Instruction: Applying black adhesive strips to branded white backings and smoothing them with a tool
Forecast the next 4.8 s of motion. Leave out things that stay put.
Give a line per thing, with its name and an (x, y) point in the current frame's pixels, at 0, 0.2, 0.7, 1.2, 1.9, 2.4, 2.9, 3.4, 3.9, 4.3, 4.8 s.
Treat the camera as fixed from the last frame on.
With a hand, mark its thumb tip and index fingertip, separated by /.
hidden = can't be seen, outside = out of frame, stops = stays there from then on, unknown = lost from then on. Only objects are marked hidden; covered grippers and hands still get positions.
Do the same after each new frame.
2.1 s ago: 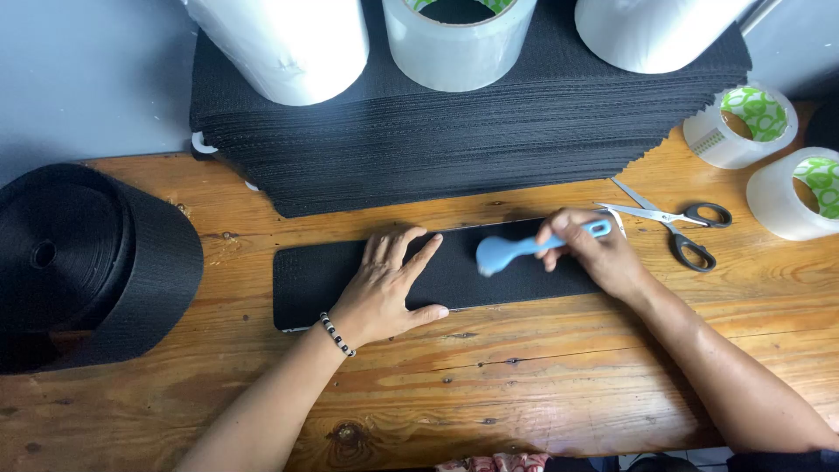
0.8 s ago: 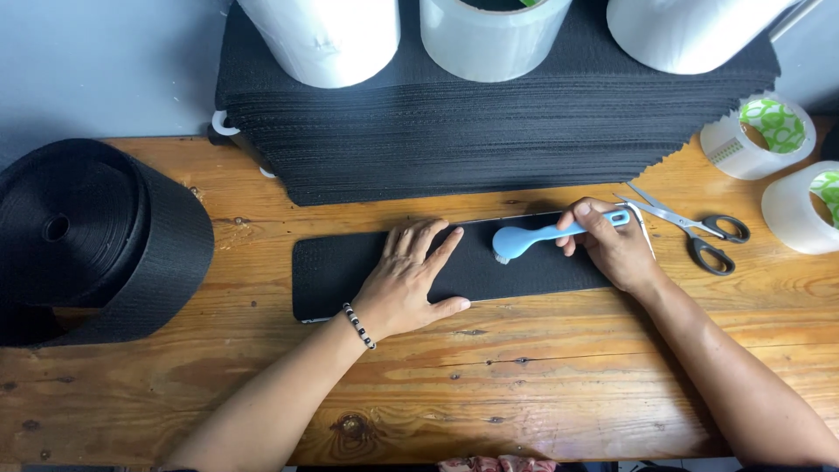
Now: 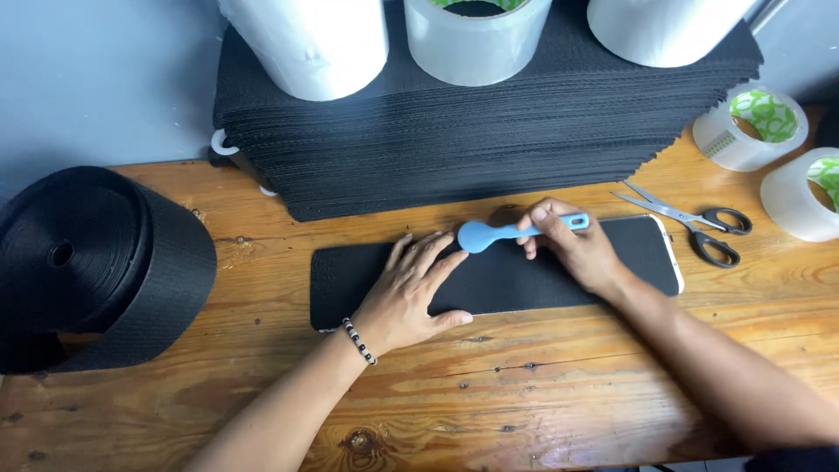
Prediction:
light blue brush: (514, 231) (516, 236) (510, 291) (521, 228) (516, 248) (524, 225) (520, 229) (516, 241) (514, 275) (510, 252) (503, 251)
left hand: (468, 318)/(468, 252) (455, 318)/(461, 253) (459, 320)/(447, 238) (461, 320)/(446, 237) (424, 321)/(413, 242) (413, 318)/(416, 256) (418, 318)/(417, 255) (413, 321)/(420, 258) (411, 321)/(412, 254) (424, 322)/(420, 260) (415, 322)/(423, 260)
right hand: (535, 212)/(521, 225) (539, 218)/(524, 234) (521, 261)/(516, 285) (547, 206)/(529, 221) (537, 223)/(523, 243) (555, 209)/(540, 224) (552, 212)/(536, 227) (544, 221)/(528, 237) (535, 243)/(521, 269) (535, 234)/(519, 249) (531, 240)/(515, 248)

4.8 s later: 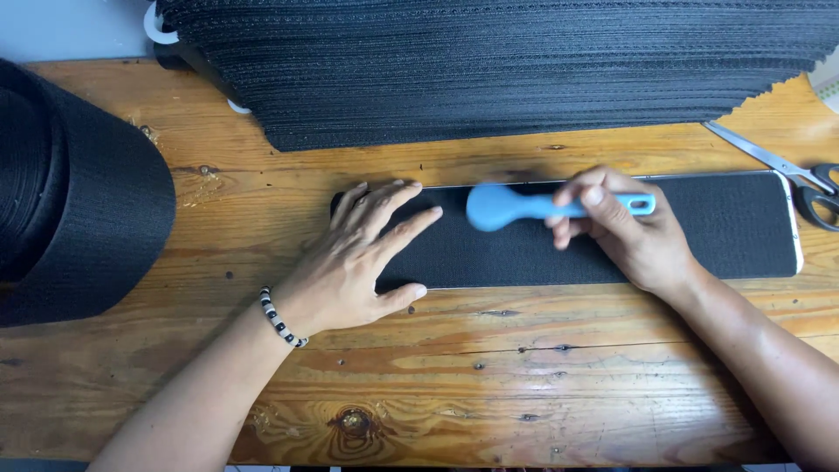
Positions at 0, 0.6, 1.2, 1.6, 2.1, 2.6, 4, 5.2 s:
light blue brush: (545, 206) (536, 241) (529, 270) (538, 209) (538, 253) (534, 248) (528, 213) (507, 200)
black fabric strip: (558, 233) (567, 236) (575, 239) (578, 234) (588, 228) (600, 230) (604, 230) (608, 229)
white branded backing card: (562, 233) (571, 233) (578, 236) (581, 236) (591, 228) (601, 227) (604, 230) (608, 227)
left hand: (424, 289)/(440, 212) (431, 292)/(441, 206) (443, 301)/(447, 207) (433, 304)/(448, 212) (413, 301)/(426, 197) (430, 311)/(440, 208) (414, 303)/(427, 196) (413, 306)/(415, 189)
right hand: (589, 195)/(562, 203) (567, 221)/(546, 239) (554, 244)/(540, 267) (571, 204)/(551, 206) (562, 232)/(550, 253) (564, 228)/(547, 245) (567, 210)/(539, 210) (548, 210)/(517, 189)

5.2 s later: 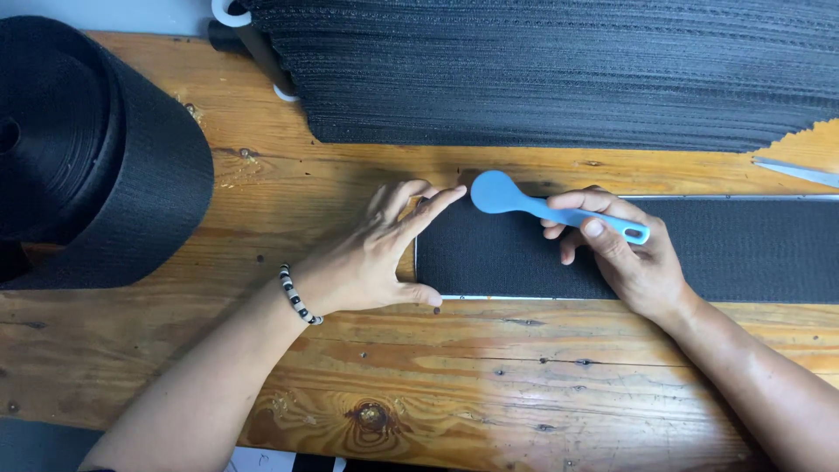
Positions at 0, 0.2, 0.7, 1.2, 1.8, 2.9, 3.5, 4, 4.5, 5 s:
light blue brush: (545, 211) (532, 239) (532, 233) (528, 218) (485, 284) (620, 198) (641, 177) (638, 184) (573, 214) (612, 214)
black fabric strip: (648, 249) (643, 249) (637, 251) (639, 251) (645, 256) (586, 243) (583, 242) (583, 243) (583, 237) (562, 239)
white branded backing card: (648, 248) (644, 247) (639, 250) (642, 250) (647, 253) (583, 241) (581, 240) (581, 242) (580, 234) (559, 236)
left hand: (440, 307)/(456, 192) (444, 313)/(455, 187) (444, 312)/(457, 192) (444, 316)/(462, 192) (441, 334)/(467, 190) (413, 291)/(434, 192) (414, 290)/(432, 191) (413, 289)/(433, 192) (438, 302)/(445, 190) (432, 288)/(449, 204)
right hand: (587, 225)/(555, 202) (572, 242)/(540, 234) (573, 237)/(541, 229) (568, 227)/(537, 209) (524, 291)/(491, 284) (676, 172)/(642, 190) (697, 154)/(679, 169) (686, 158)/(649, 173) (615, 200)/(579, 206) (653, 192)/(629, 211)

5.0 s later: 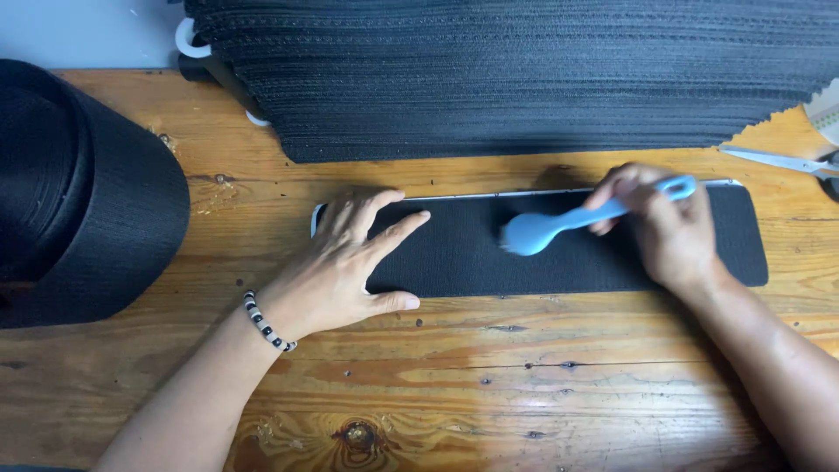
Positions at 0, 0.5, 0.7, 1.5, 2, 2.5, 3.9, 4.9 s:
light blue brush: (585, 216) (591, 197) (601, 188) (578, 219) (731, 188) (780, 188) (746, 168) (765, 169)
black fabric strip: (537, 244) (536, 246) (537, 246) (491, 259) (492, 259) (496, 261) (498, 251) (497, 240)
white branded backing card: (535, 241) (532, 245) (533, 245) (490, 256) (495, 258) (506, 271) (516, 253) (516, 253)
left hand: (414, 302)/(425, 217) (413, 301)/(423, 218) (413, 300)/(423, 217) (417, 310)/(430, 223) (411, 308)/(427, 221) (414, 319)/(431, 224) (402, 291)/(408, 199) (398, 281)/(408, 192)
right hand: (621, 192)/(601, 213) (645, 159)/(613, 184) (645, 158)/(616, 176) (610, 184)/(585, 208) (788, 161)/(754, 173) outside/(807, 165) (783, 178)/(777, 161) (646, 264)/(652, 179)

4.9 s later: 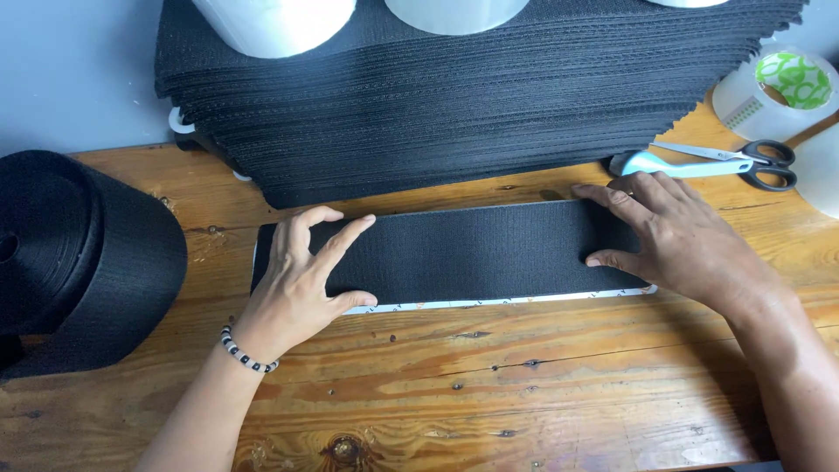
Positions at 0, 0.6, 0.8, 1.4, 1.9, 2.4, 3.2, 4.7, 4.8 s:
black fabric strip: (454, 254) (464, 241) (461, 240) (445, 251) (450, 254) (444, 256) (438, 261) (418, 255) (417, 258)
left hand: (372, 300)/(367, 220) (313, 251)/(311, 245) (302, 267)/(311, 273) (372, 308)/(371, 248) (375, 305)/(362, 220) (372, 310)/(359, 220) (375, 321)/(373, 231) (415, 336)/(416, 250) (448, 358)/(455, 273)
right hand: (592, 262)/(581, 187) (668, 227)/(675, 211) (653, 233)/(653, 232) (604, 291)/(598, 281) (594, 310)/(595, 284) (593, 309)/(582, 257) (597, 310)/(585, 250) (694, 184)/(700, 170) (696, 176)/(705, 161)

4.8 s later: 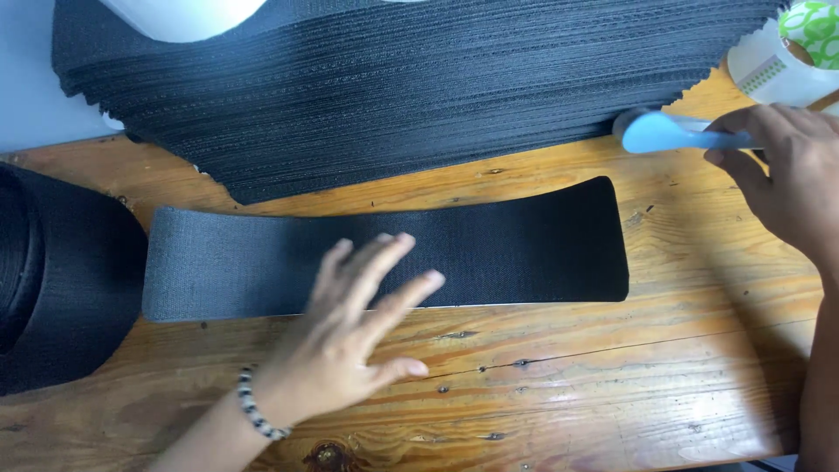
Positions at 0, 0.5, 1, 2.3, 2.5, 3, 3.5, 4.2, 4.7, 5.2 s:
light blue brush: (687, 138) (569, 237) (569, 218) (541, 237) (541, 217) (571, 200) (575, 208) (623, 212) (632, 177) (622, 208)
black fabric strip: (391, 261) (393, 256) (385, 257) (384, 257) (379, 258) (384, 258) (372, 244) (364, 255) (363, 255) (389, 257)
left hand: (428, 369)/(434, 277) (479, 369)/(495, 286) (467, 361)/(483, 288) (467, 364)/(482, 289) (465, 366)/(481, 290) (461, 367)/(471, 283) (466, 362)/(473, 281) (466, 360)/(479, 284) (466, 360)/(480, 284) (470, 366)/(476, 279)
right hand: (708, 150)/(719, 133) (605, 251)/(592, 225) (598, 227)/(591, 214) (580, 260)/(574, 226) (575, 233)/(561, 205) (608, 213)/(603, 195) (605, 218)/(612, 210) (655, 225)/(635, 204) (657, 190)/(650, 172) (701, 250)/(684, 243)

